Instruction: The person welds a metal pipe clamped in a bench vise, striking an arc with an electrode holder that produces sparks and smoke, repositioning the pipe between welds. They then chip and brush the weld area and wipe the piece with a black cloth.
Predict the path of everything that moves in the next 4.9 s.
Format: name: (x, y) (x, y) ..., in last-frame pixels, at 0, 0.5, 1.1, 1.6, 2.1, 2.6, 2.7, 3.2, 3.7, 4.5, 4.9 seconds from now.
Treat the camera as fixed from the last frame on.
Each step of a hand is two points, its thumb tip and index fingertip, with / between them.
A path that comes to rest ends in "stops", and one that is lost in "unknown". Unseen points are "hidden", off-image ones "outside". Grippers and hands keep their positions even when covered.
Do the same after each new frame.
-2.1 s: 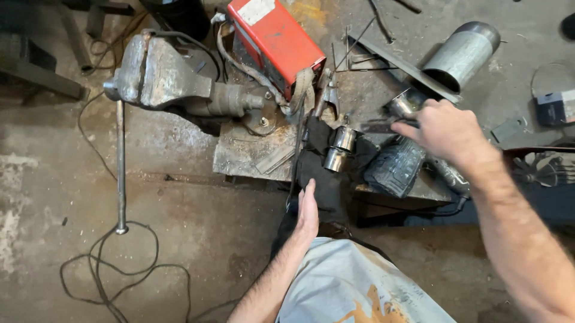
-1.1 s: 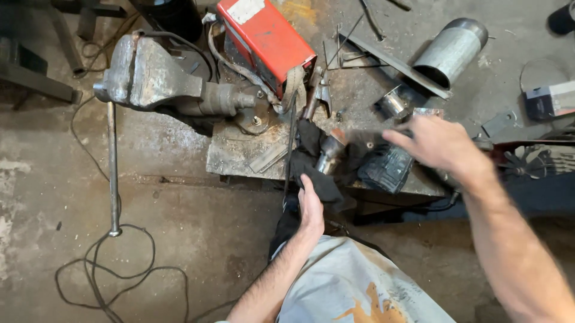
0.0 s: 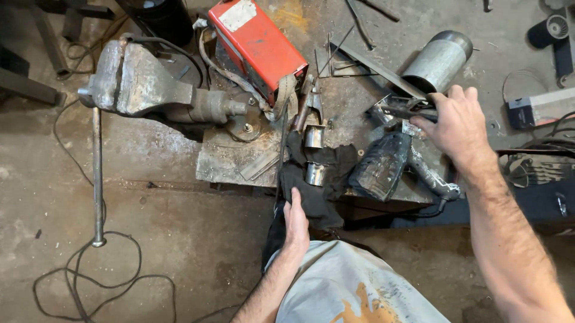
metal pliers: (406, 109) (389, 103) (383, 125) (343, 160) (352, 171) (375, 168) (395, 143) (452, 144) (453, 153) (436, 168) (440, 147)
black cloth: (316, 190) (316, 191) (315, 191) (319, 178) (317, 164) (317, 162) (319, 160) (313, 165) (316, 162) (329, 174) (329, 174)
short steel pipe piece with plate: (382, 112) (389, 117) (357, 141) (338, 169) (344, 167) (352, 164) (352, 172) stops
left hand: (293, 191)/(299, 192) (293, 191)/(300, 191) (295, 187)/(300, 187) (321, 181)/(316, 168) (328, 184)/(330, 169) (335, 178)/(336, 164) (333, 180)/(334, 167) (335, 184)/(325, 166) (329, 184)/(321, 169) (321, 187)/(318, 172) (317, 190)/(317, 176)
right hand: (414, 125)/(432, 98) (393, 109)/(413, 96) (396, 131)/(406, 108) (359, 177)/(350, 156) (355, 184)/(358, 159) (388, 172)/(397, 159) (411, 171)/(422, 162) (467, 145)/(490, 144) (477, 153)/(497, 159) (460, 175)/(455, 178) (454, 162)/(445, 162)

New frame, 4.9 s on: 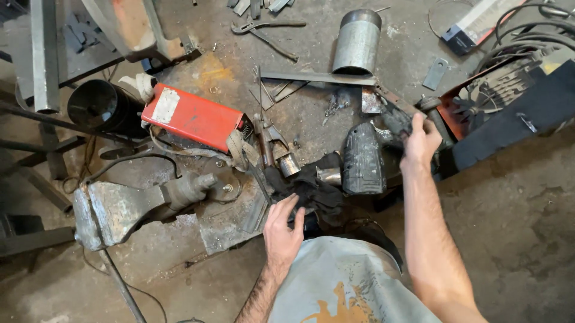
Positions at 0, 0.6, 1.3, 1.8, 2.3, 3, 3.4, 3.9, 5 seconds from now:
metal pliers: (400, 106) (404, 105) (389, 107) (394, 102) (406, 105) (392, 93) (393, 98) (353, 98) (327, 145)
black cloth: (310, 190) (310, 190) (310, 190) (310, 190) (310, 190) (310, 190) (310, 190) (310, 190) (310, 178)
short steel pipe piece with plate: (373, 100) (373, 100) (373, 100) (373, 100) (373, 100) (373, 100) (373, 100) (343, 104) (316, 147)
left hand: (301, 209)/(296, 197) (296, 212)/(291, 200) (297, 213)/(293, 203) (298, 213)/(295, 203) (298, 213)/(296, 204) (295, 213)/(294, 205) (296, 213)/(295, 205) (295, 214)/(293, 207) (324, 176)/(315, 182)
right hand: (419, 114)/(412, 117) (407, 118)/(427, 108) (383, 114)/(403, 104) (393, 114)/(407, 107) (408, 102)/(419, 109) (396, 91)/(402, 85) (398, 98)/(404, 99) (354, 111)/(377, 97) (335, 156)/(344, 133)

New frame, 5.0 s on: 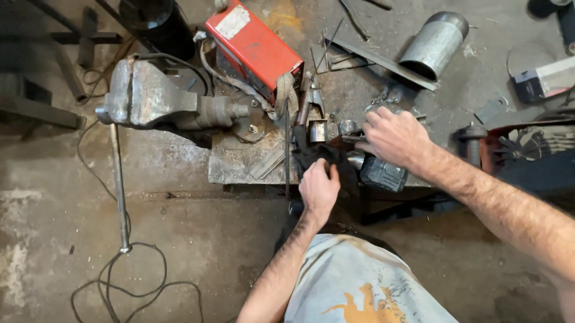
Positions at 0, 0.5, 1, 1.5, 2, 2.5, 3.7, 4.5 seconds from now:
metal pliers: (356, 136) (355, 136) (357, 134) (330, 175) (324, 173) (369, 101) (365, 100) (337, 125)
black cloth: (325, 161) (326, 164) (329, 157) (316, 193) (316, 198) (323, 196) stops
short steel pipe piece with plate: (347, 133) (345, 138) (344, 135) (315, 174) (300, 182) stops
left hand: (340, 165)/(328, 168) (333, 161)/(319, 154) (339, 158)/(330, 152) (284, 200)/(290, 195) (285, 190)/(288, 189) (288, 187)/(289, 186) (292, 185)/(294, 186) (291, 186)/(294, 187)
right hand: (359, 149)/(376, 131) (360, 147)/(378, 130) (363, 143)/(381, 127) (345, 176)/(347, 167) (336, 184)/(334, 160) (375, 109)/(377, 87) (371, 111)/(377, 91) (337, 131)/(323, 105)

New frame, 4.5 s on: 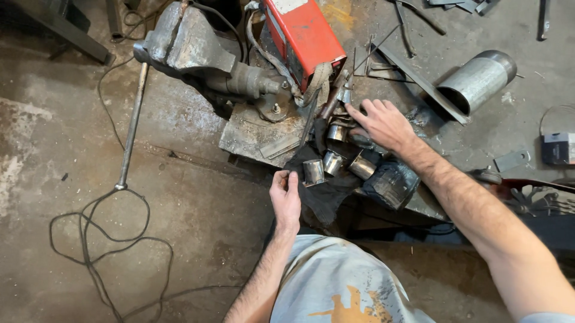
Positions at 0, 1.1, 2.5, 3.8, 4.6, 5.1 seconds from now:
metal pliers: (355, 127) (352, 120) (339, 165) (337, 167) (358, 161) (367, 147)
black cloth: (325, 191) (324, 193) (316, 191) (311, 164) (320, 162) (328, 152)
short steel pipe piece with plate: (338, 132) (336, 132) (335, 175) (333, 172) (346, 167) (346, 167)
left hand: (293, 173)/(295, 175) (290, 174)/(292, 176) (291, 174)/(293, 176) (283, 170)/(286, 167) (290, 165)/(293, 165) (312, 153)/(313, 155)
right hand: (353, 134)/(348, 105) (362, 133)/(365, 107) (352, 171)/(354, 156) (351, 175)/(339, 157) (371, 161)/(356, 151) (374, 160)/(358, 151)

